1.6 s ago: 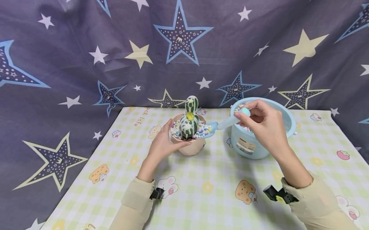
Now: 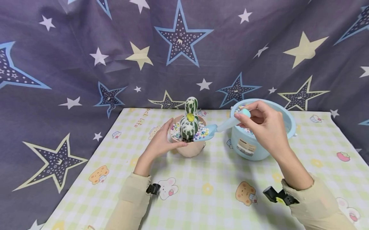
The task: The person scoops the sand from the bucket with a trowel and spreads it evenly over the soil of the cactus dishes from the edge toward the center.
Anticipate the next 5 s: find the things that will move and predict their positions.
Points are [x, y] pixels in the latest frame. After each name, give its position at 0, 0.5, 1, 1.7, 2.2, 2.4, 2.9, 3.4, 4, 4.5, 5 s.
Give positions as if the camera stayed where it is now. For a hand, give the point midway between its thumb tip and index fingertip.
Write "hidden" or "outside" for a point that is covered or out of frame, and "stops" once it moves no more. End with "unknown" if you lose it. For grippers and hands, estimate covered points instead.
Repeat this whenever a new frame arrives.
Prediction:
light blue trowel: [220, 127] [220, 127] [219, 127] [219, 127] [218, 127] [217, 127] [220, 125] [223, 124] [231, 123] [248, 116] [273, 113]
right hand: [234, 114] [232, 114] [232, 113] [232, 112] [229, 112] [228, 111] [230, 109] [235, 108] [246, 107] [272, 101] [303, 95]

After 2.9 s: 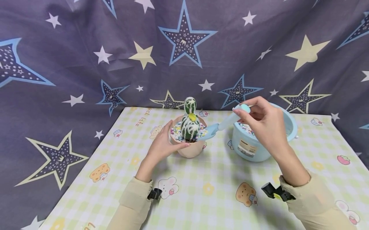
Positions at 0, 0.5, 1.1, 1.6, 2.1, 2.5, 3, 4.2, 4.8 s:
light blue trowel: [222, 125] [225, 125] [233, 124] [250, 117] [275, 114] [292, 114] [300, 116] [310, 123] [302, 126]
right hand: [233, 109] [238, 108] [248, 108] [275, 103] [305, 97] [324, 97] [332, 98] [333, 99] [321, 103]

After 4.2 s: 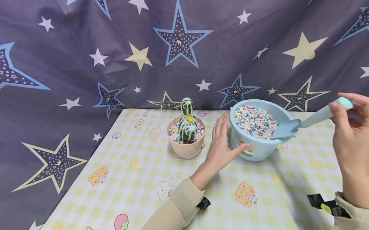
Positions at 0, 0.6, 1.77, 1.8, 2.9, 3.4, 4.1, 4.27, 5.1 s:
light blue trowel: [307, 121] [300, 125] [295, 127] [295, 127] [284, 129] [283, 129] [281, 129] [283, 128] [286, 128]
right hand: [330, 97] [318, 101] [315, 106] [314, 106] [303, 120] [303, 121] [302, 120] [306, 120] [314, 124]

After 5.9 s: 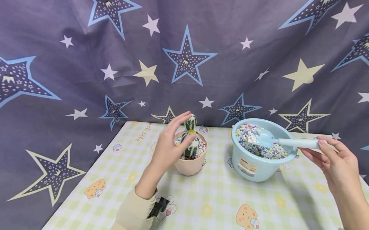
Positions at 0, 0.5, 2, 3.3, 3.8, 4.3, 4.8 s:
light blue trowel: [281, 142] [263, 139] [229, 144] [227, 144] [227, 145] stops
left hand: [189, 125] [172, 133] unknown
right hand: [310, 141] [290, 135] [249, 132] [245, 131] [246, 132] [243, 133] [241, 132]

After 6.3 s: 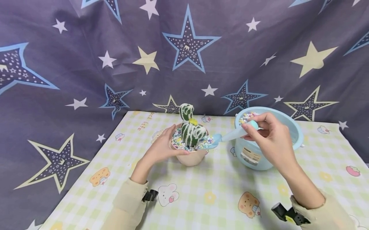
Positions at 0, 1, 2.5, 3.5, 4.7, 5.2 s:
right hand: [241, 125] [236, 124] [236, 125] [229, 125] [231, 123] [233, 123]

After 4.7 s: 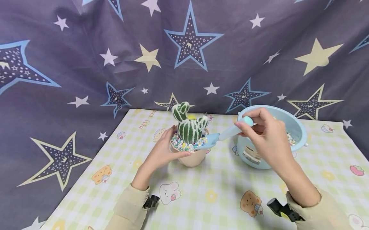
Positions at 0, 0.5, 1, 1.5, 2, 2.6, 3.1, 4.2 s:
light blue trowel: [223, 135] [225, 135] [225, 135] [225, 136] [224, 135] [225, 134] [229, 133] [250, 131]
right hand: [234, 121] [236, 122] [235, 122] [236, 123] [236, 122] [238, 121] [244, 119] [275, 116]

